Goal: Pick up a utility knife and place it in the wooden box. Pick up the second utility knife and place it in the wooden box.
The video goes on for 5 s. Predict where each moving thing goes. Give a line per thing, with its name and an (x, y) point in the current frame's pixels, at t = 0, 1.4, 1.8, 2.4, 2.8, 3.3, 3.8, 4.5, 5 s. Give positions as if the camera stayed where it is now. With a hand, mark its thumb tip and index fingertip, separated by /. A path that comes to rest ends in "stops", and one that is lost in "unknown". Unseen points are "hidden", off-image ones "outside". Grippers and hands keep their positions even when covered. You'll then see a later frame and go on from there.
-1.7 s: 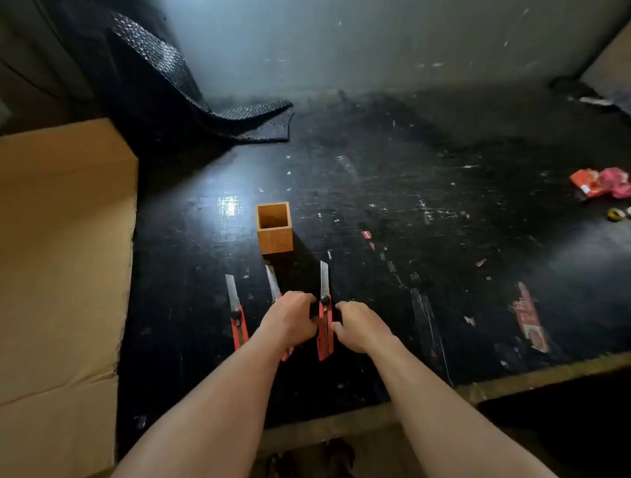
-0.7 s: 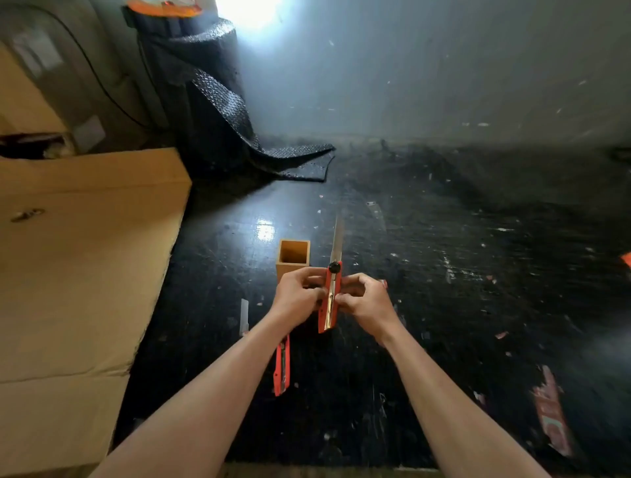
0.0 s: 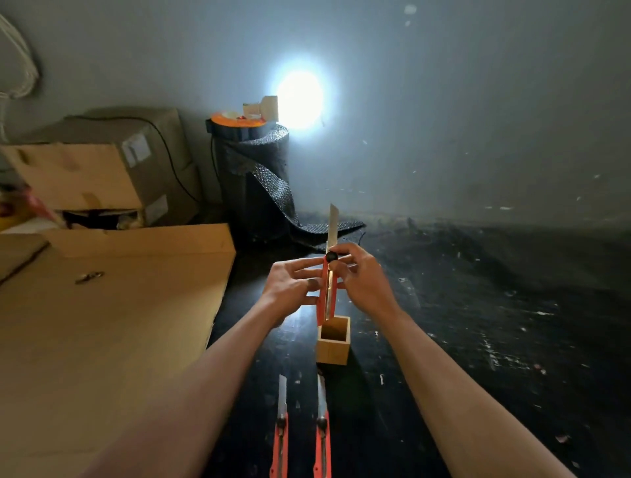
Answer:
red utility knife: (327, 286) (330, 253) (334, 250) (334, 252) (336, 269) (342, 304) (339, 319) stops
left hand: (320, 286)/(327, 264) (325, 256)/(330, 238) (329, 252)/(332, 235) (328, 254)/(333, 237) (330, 273)/(334, 253) (338, 328)/(321, 299) (340, 338)/(320, 306) (326, 356)/(314, 330) (319, 435)/(323, 422)
right hand: (334, 260)/(331, 248) (322, 277)/(331, 267) (327, 275)/(333, 262) (334, 279)/(334, 267) (337, 269)/(345, 255) (346, 300)/(345, 291) (346, 309)/(341, 306) (342, 337)/(347, 328) (330, 426)/(331, 412)

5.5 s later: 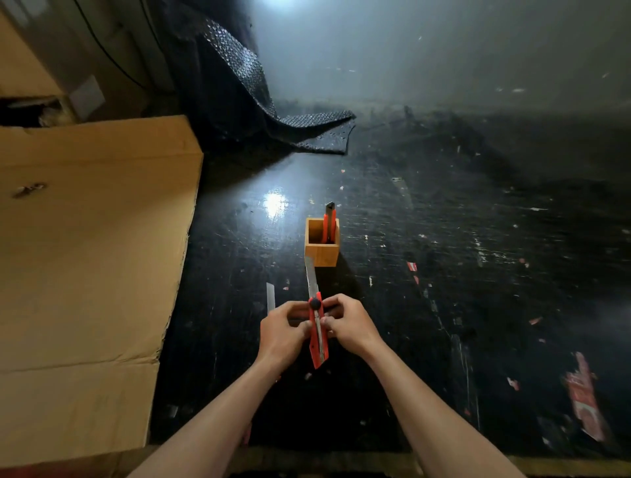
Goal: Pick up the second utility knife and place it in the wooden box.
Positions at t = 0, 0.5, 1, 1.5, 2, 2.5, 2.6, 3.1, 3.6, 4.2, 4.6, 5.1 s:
red utility knife: (317, 328) (329, 228) (344, 173) (332, 143) (344, 139) (340, 136) (341, 136) (340, 136) (336, 142) (329, 175) (319, 207) (317, 217)
left hand: (316, 323)/(314, 306) (312, 235)/(324, 203) (331, 180)/(338, 148) (320, 158)/(324, 124) (327, 152)/(333, 120) (327, 151)/(330, 118) (327, 150)/(329, 116) (326, 149)/(330, 115) (323, 154)/(326, 125) (307, 191)/(307, 173) (322, 245)/(299, 213) (321, 244)/(311, 216)
right hand: (321, 319)/(318, 307) (340, 218)/(338, 202) (346, 151)/(339, 138) (330, 179)/(327, 170) (337, 177)/(339, 161) (336, 181)/(332, 161) (335, 178)/(338, 162) (336, 176)/(337, 158) (331, 185)/(332, 173) (332, 174)/(335, 162) (321, 197)/(321, 198) (324, 207)/(321, 208)

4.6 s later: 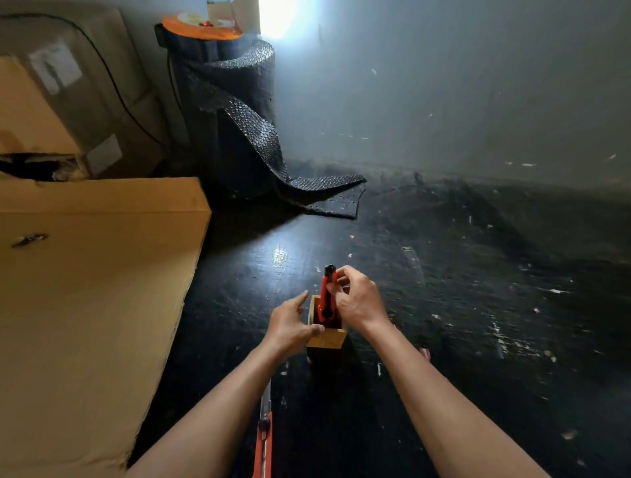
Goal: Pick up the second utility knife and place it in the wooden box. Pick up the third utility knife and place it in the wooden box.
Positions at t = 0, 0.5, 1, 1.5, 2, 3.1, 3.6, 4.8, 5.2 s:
red utility knife: (327, 295) (324, 301) (326, 303) (323, 303) (324, 300) (326, 309) (326, 309) hidden hidden
red utility knife: (263, 445) (263, 445) (263, 445) (263, 445) (263, 445) (263, 445) (259, 468) (346, 309) (350, 303)
left hand: (328, 332)/(305, 290) (326, 328)/(318, 294) (322, 328)/(316, 300) (319, 328)/(319, 305) (319, 327)/(316, 303) (277, 377)/(271, 355) (261, 461)/(265, 444) (333, 307)/(342, 276) (335, 295)/(345, 262)
right hand: (330, 281)/(330, 280) (332, 288)/(329, 288) (336, 284)/(337, 272) (336, 282)/(333, 286) (335, 280)/(333, 281) (296, 364)/(302, 355) (264, 474)/(265, 467) (353, 278)/(350, 246) (353, 270)/(348, 254)

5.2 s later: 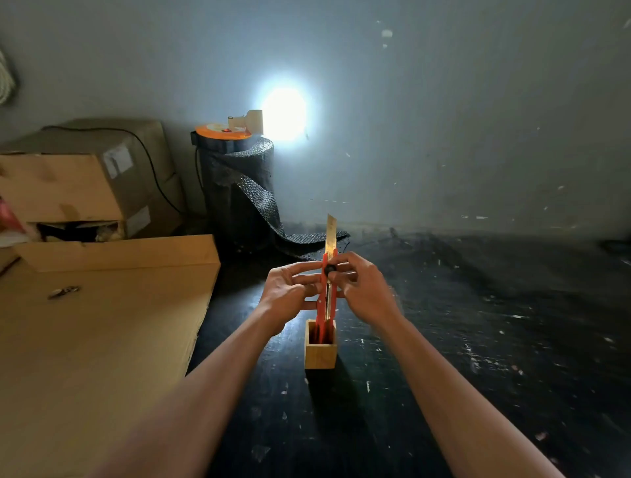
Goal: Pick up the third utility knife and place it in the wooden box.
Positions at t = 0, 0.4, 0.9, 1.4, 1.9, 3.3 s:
red utility knife: (328, 290) (324, 278) (326, 272) (328, 268) (329, 266) (326, 317)
left hand: (320, 290)/(325, 268) (316, 287)/(323, 262) (320, 281)/(323, 258) (322, 277)/(325, 252) (324, 275)/(324, 250) (320, 337)/(301, 316)
right hand: (331, 274)/(327, 263) (326, 288)/(323, 280) (327, 303)/(321, 287) (325, 293)/(332, 284) (327, 294)/(328, 277) (328, 306)/(329, 307)

